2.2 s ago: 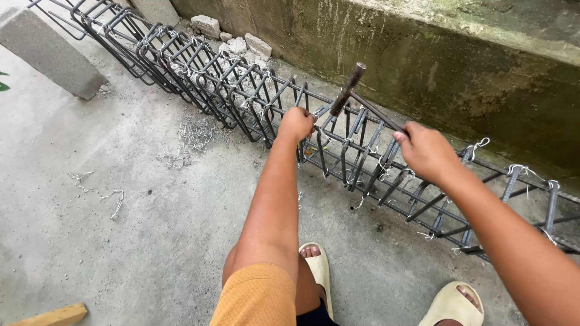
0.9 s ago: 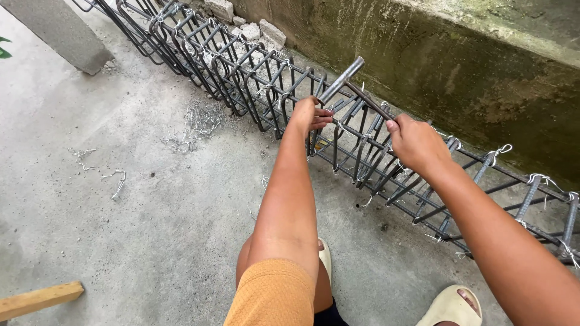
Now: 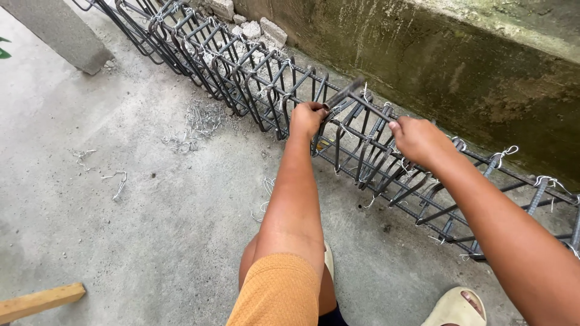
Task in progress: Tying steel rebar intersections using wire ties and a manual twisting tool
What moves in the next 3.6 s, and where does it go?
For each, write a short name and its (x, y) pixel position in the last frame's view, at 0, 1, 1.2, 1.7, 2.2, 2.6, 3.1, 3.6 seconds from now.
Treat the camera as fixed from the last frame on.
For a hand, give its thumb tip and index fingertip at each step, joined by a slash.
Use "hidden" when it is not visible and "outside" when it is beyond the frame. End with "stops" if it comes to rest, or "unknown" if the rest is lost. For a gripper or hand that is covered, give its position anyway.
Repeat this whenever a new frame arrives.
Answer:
T-handled steel twisting tool: (364, 103) (368, 108) (363, 124) (371, 99) (367, 101) (359, 119) (354, 100) (415, 90)
left hand: (325, 112)/(324, 110) (325, 111)/(324, 110) (326, 109)/(325, 109) (322, 111)/(324, 110) (323, 112)/(327, 110) (316, 111)/(321, 108) (290, 103)/(294, 101) (295, 108)/(293, 109)
right hand: (393, 125)/(398, 136) (398, 134)/(404, 145) (388, 147)/(395, 158) (391, 129)/(398, 142) (388, 130)/(397, 140) (382, 140)/(393, 149) (378, 125)/(390, 136) (459, 115)/(476, 134)

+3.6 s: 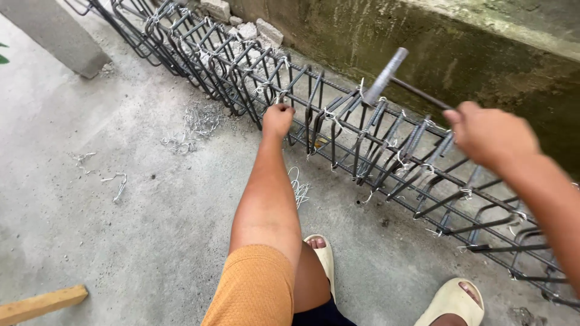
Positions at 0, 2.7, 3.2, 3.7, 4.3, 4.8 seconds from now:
T-handled steel twisting tool: (410, 89) hidden hidden outside (387, 51) (385, 56)
left hand: (292, 110)/(291, 111) (327, 102)/(326, 102) (326, 101)/(325, 99) (329, 101)/(326, 101) (335, 100)/(336, 102) (335, 99)/(336, 101)

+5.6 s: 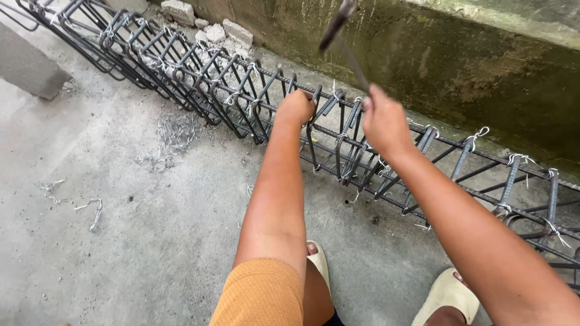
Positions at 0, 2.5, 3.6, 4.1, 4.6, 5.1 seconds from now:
T-handled steel twisting tool: (350, 56) (574, 124) (420, 125) (483, 147) (518, 156) (523, 156)
left hand: (314, 102)/(314, 103) (312, 117)/(304, 119) (288, 97)/(286, 96) (297, 111)/(284, 112) stops
right hand: (368, 98)/(365, 91) outside (482, 169)/(469, 145) (546, 194)/(538, 174) (575, 211)/(567, 185) (579, 212)/(573, 185)

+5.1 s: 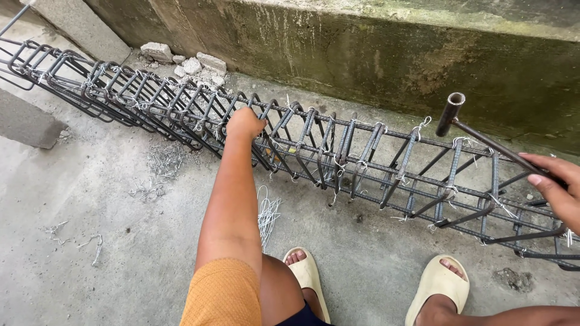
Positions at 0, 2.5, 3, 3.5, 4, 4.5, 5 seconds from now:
T-handled steel twisting tool: (474, 134) hidden (462, 132) (481, 129) outside (571, 102) outside
looped silver wire tie: hidden hidden (425, 214) (458, 191) (516, 138) (516, 141) (514, 146)
left hand: (263, 123)/(251, 126) (225, 213)/(225, 210) (410, 168)/(416, 160) (451, 146)/(455, 140) (477, 197)/(471, 188) (473, 198)/(474, 197) (473, 209)/(478, 205)

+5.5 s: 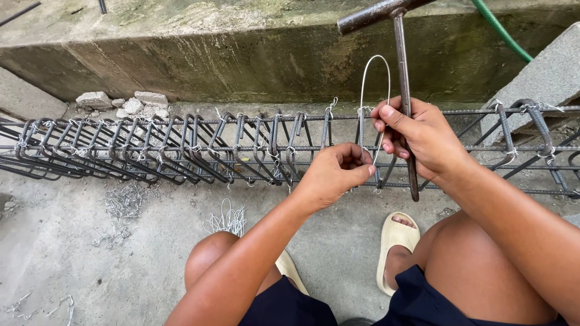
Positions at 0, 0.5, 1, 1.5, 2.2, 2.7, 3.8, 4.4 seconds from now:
T-handled steel twisting tool: (401, 54) (413, 49) (427, 49) (432, 47) (414, 52) (373, 77) (356, 90) (369, 81)
looped silver wire tie: (374, 100) (382, 95) (388, 90) (394, 85) (388, 87) (356, 111) (365, 167) (366, 159)
left hand: (368, 170)/(369, 164) (361, 157)/(360, 156) (360, 159)/(357, 148) (353, 156)/(360, 144) (347, 151)/(357, 134) (361, 157)/(371, 162) (359, 156)/(387, 168) (372, 156)/(381, 168)
right hand: (385, 104)/(379, 113) (387, 100)/(384, 107) (395, 96)/(388, 103) (398, 97)/(393, 100) (384, 104)/(379, 107) (367, 124)/(363, 128) (383, 147)/(355, 141) (382, 133)/(355, 129)

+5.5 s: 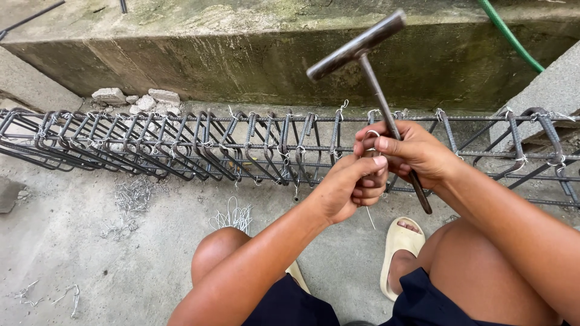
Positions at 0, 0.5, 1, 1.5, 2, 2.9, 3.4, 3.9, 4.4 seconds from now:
T-handled steel twisting tool: (375, 87) (373, 97) (377, 88) (388, 84) (378, 89) (413, 65) (408, 67) (394, 79) (374, 89)
looped silver wire tie: (373, 158) (378, 157) (377, 152) (378, 151) (379, 152) (382, 135) (381, 140) (381, 150) (374, 153)
left hand: (384, 160)/(375, 171) (393, 179)/(377, 186) (389, 169)/(370, 181) (392, 167)/(370, 185) (392, 169)/(369, 185) (377, 152)/(386, 153) (371, 157)/(386, 163) (373, 166)/(391, 167) (370, 162)/(384, 162)
right hand: (378, 140)/(365, 134) (386, 152)/(366, 146) (381, 146)/(368, 141) (373, 144)/(365, 141) (380, 152)/(369, 143) (382, 120)/(379, 110) (393, 121)/(383, 121) (380, 125)/(380, 123) (374, 131)/(375, 131)

